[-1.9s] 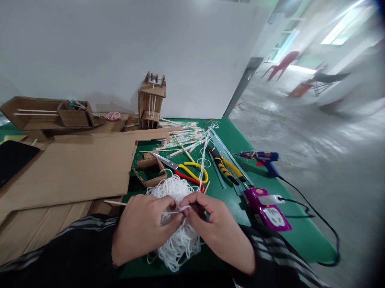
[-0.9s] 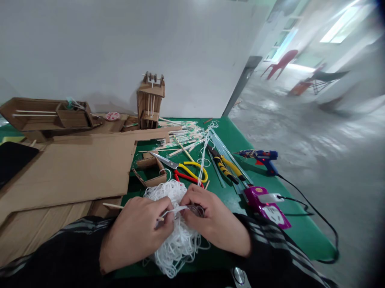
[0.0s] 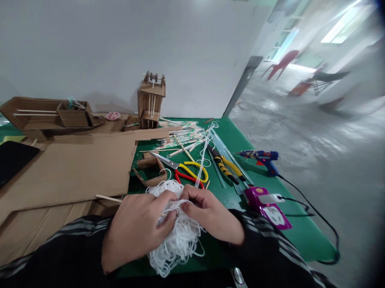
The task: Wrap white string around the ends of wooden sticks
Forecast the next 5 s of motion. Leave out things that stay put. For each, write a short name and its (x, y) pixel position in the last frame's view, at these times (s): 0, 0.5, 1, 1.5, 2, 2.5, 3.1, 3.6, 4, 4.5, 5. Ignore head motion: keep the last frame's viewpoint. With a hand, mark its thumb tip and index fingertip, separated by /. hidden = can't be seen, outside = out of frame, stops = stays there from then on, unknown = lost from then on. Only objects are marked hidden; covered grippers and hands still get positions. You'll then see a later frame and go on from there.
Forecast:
wooden stick with string-wrapped end: (120, 202) (116, 195) (119, 199) (116, 201) (113, 201) (108, 200) (114, 200) (114, 202) (105, 200) stops
tangled bundle of white string: (173, 228) (168, 219) (167, 222) (170, 222) (169, 223) (169, 223) (170, 223) (170, 221) (173, 222) (167, 222) (165, 222)
left hand: (171, 209)/(173, 199) (160, 200)/(163, 197) (164, 199)/(163, 203) (160, 198)/(159, 206) (162, 202)/(166, 194) (162, 211)/(159, 214) (169, 211)/(167, 208) (161, 206)/(161, 211) (155, 208)/(159, 206) (157, 207)/(156, 213) (157, 206)/(155, 211)
right hand: (181, 204)/(186, 210) (185, 210)/(189, 214) (176, 213)/(177, 205) (184, 199)/(186, 202) (177, 203)/(176, 208) (175, 201)/(178, 208) (174, 197)/(177, 205) (180, 197)/(176, 196) (180, 195)/(179, 195) (187, 210)/(176, 210) (173, 211)/(169, 210)

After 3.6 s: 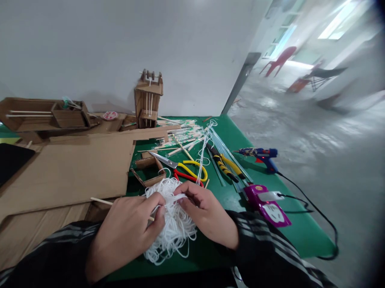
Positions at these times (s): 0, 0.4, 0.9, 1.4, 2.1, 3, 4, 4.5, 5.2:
wooden stick with string-wrapped end: (112, 204) (103, 202) (106, 201) (105, 200) (111, 203) (112, 231) (139, 239) (181, 228) (179, 241)
tangled bundle of white string: (170, 222) (173, 222) (167, 223) (165, 223) (165, 225) (160, 227) (165, 229) stops
left hand: (160, 206)/(160, 212) (154, 209)/(159, 206) (157, 208)/(155, 214) (156, 207)/(155, 211) (159, 210)/(160, 212) (131, 192)/(145, 184) (131, 179)/(150, 180) (152, 195)/(167, 188) (156, 218)/(162, 211)
right hand: (179, 197)/(175, 196) (180, 195)/(178, 195) (186, 210)/(175, 210) (173, 211)/(169, 210) (173, 214)/(166, 211) (173, 216)/(177, 216) (139, 257)/(140, 262) (190, 235)/(189, 242) (187, 240)/(187, 255)

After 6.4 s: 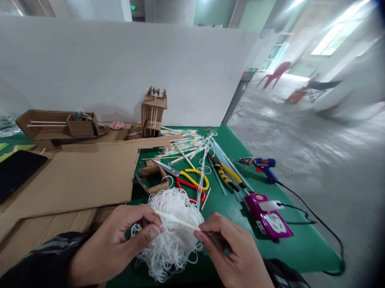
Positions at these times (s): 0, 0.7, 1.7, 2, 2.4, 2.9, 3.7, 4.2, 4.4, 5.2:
wooden stick with string-wrapped end: (192, 227) (187, 227) (192, 224) (193, 223) (197, 225) (196, 223) (193, 221) (200, 193) (197, 185) (196, 179)
tangled bundle of white string: (169, 234) (169, 234) (169, 234) (169, 234) (169, 234) (169, 234) (169, 234) (165, 228) (160, 223) (164, 224)
left hand: (158, 227)/(158, 238) (158, 222)/(164, 212) (165, 220)/(168, 212) (165, 221)/(168, 214) (166, 220)/(169, 215) (168, 221)/(171, 215) (170, 222)/(177, 214) (166, 205)/(168, 204) (161, 201)/(164, 202) (158, 201)/(160, 208)
right hand: (199, 229)/(201, 239) (199, 230)/(195, 239) (202, 227)/(196, 232) (204, 226)/(199, 232) (206, 225)/(204, 231) (206, 224)/(202, 231) (204, 222)/(199, 229) (172, 236)/(165, 231) (171, 225)/(170, 221) (171, 216)/(173, 196)

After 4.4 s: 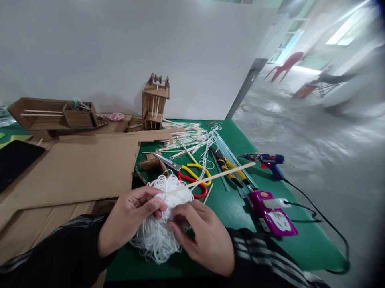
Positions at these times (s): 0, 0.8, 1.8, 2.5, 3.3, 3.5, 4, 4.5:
wooden stick with string-wrapped end: (202, 181) (200, 174) (145, 169) (130, 164) (138, 167) (109, 183) (85, 250) (89, 246)
tangled bundle of white string: (161, 219) (165, 220) (168, 225) (169, 227) (168, 228) (169, 226) (170, 227) (169, 222)
left hand: (163, 197)/(165, 198) (159, 197)/(161, 204) (159, 214)/(159, 214) (156, 212)/(158, 213) (159, 210)/(163, 205) (155, 213)/(160, 213) (154, 230)/(160, 229) (156, 224)/(161, 221)
right hand: (173, 222)/(172, 218) (173, 212)/(176, 192) (176, 202)/(174, 203) (172, 208)/(176, 206) (173, 210)/(162, 209) (171, 205)/(168, 212) (171, 221)/(162, 214) (175, 223)/(174, 219)

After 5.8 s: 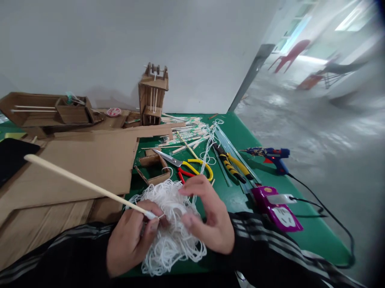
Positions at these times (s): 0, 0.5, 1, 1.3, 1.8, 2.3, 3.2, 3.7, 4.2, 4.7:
wooden stick with string-wrapped end: (90, 186) (109, 174) (109, 167) (109, 172) (127, 161) (133, 169) (130, 182) (123, 186) (115, 188) (104, 186)
tangled bundle of white string: (171, 228) (165, 230) (164, 227) (163, 222) (162, 224) (163, 224) (170, 219) (171, 219) (171, 221) (171, 223)
left hand: (155, 219)/(160, 216) (154, 214)/(158, 213) (152, 206)/(155, 206) (156, 205)/(156, 204) (157, 202)/(159, 204) (160, 206)/(160, 207) (160, 211)/(163, 209) (161, 212)/(165, 209) (160, 213)/(164, 212) (157, 211)/(161, 210)
right hand: (182, 213)/(178, 196) (169, 219)/(166, 216) (172, 214)/(171, 216) (173, 214)/(169, 216) (172, 212)/(165, 215) (178, 214)/(163, 218) (177, 189)/(182, 196) (178, 190)/(182, 197) (187, 204)/(176, 204) (173, 211)/(169, 189)

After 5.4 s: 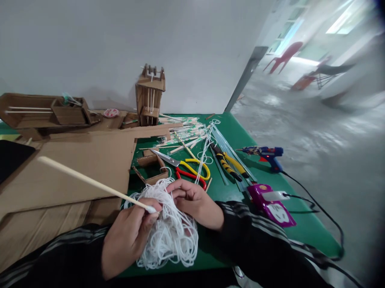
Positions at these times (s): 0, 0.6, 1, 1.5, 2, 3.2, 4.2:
wooden stick with string-wrapped end: (97, 184) (110, 183) (105, 180) (84, 195) (79, 221) (108, 175) (120, 255)
left hand: (154, 211)/(159, 211) (154, 210)/(159, 208) (153, 211)/(158, 210) (151, 215)/(158, 213) (158, 222)/(163, 224) (157, 209)/(161, 207) (168, 223)/(162, 221)
right hand: (172, 206)/(168, 193) (163, 210)/(163, 194) (173, 189)/(176, 189) (176, 200)/(168, 185) (167, 209)/(163, 177) (167, 230)/(161, 184) (169, 227)/(172, 200)

